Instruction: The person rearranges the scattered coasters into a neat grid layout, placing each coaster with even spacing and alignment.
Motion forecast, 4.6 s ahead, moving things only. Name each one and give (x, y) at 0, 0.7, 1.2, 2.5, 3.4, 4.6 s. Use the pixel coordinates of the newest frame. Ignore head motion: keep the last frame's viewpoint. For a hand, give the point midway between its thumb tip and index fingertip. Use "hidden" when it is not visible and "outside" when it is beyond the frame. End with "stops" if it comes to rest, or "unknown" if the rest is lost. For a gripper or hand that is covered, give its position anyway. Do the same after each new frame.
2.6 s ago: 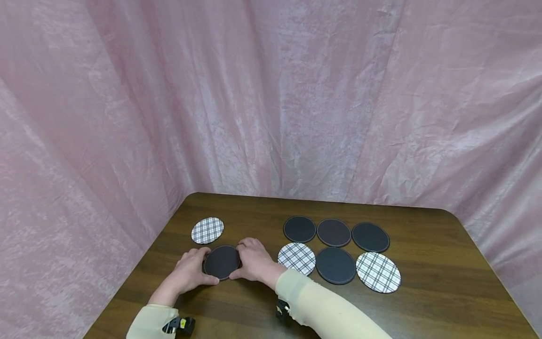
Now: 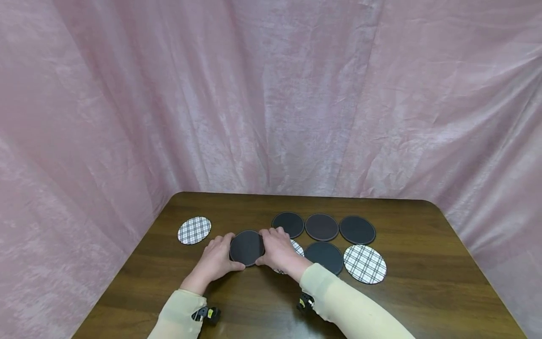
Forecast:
left hand: (237, 251) (237, 253) (238, 254) (239, 255) (240, 255) (202, 235)
right hand: (256, 248) (256, 251) (259, 251) (260, 253) (260, 253) (233, 232)

